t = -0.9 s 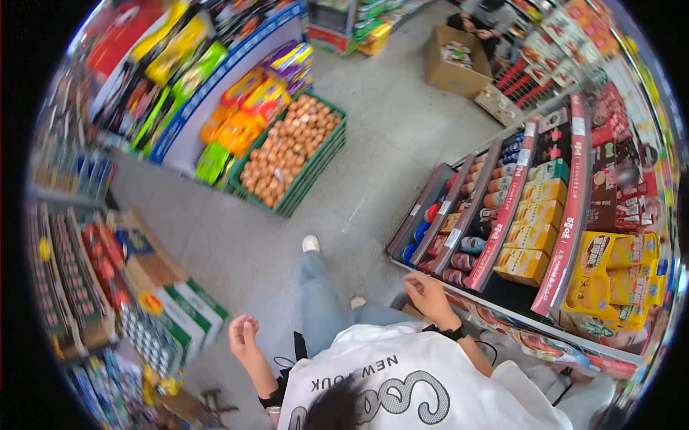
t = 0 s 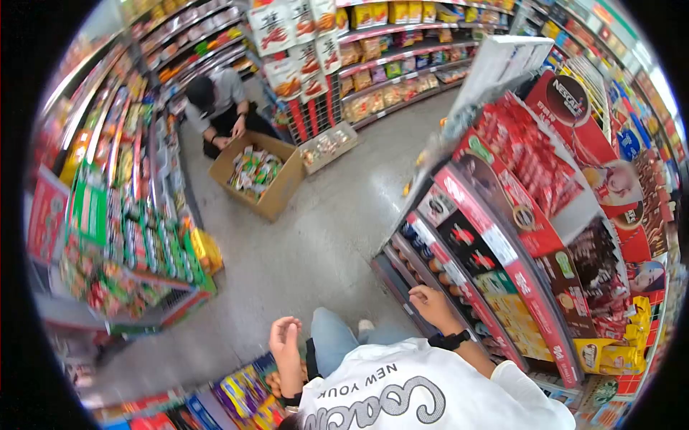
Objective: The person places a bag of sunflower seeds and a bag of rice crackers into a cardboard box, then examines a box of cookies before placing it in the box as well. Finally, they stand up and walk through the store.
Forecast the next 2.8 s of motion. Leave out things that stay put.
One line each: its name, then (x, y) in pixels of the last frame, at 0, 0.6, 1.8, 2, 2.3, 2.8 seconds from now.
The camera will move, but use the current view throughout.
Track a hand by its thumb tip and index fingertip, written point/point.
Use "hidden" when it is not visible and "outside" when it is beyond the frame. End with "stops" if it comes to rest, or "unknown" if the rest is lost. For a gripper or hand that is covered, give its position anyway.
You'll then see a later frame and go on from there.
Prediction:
left hand: (293, 324)/(292, 319) (315, 109)/(318, 109) (449, 24)/(450, 26) (466, 22)/(466, 24) (482, 25)/(482, 27) (510, 39)/(510, 40)
right hand: (412, 298)/(412, 293) (368, 164)/(371, 162) (459, 122)/(457, 123) (485, 94)/(484, 96) (510, 76)/(510, 77) (503, 85)/(501, 86)

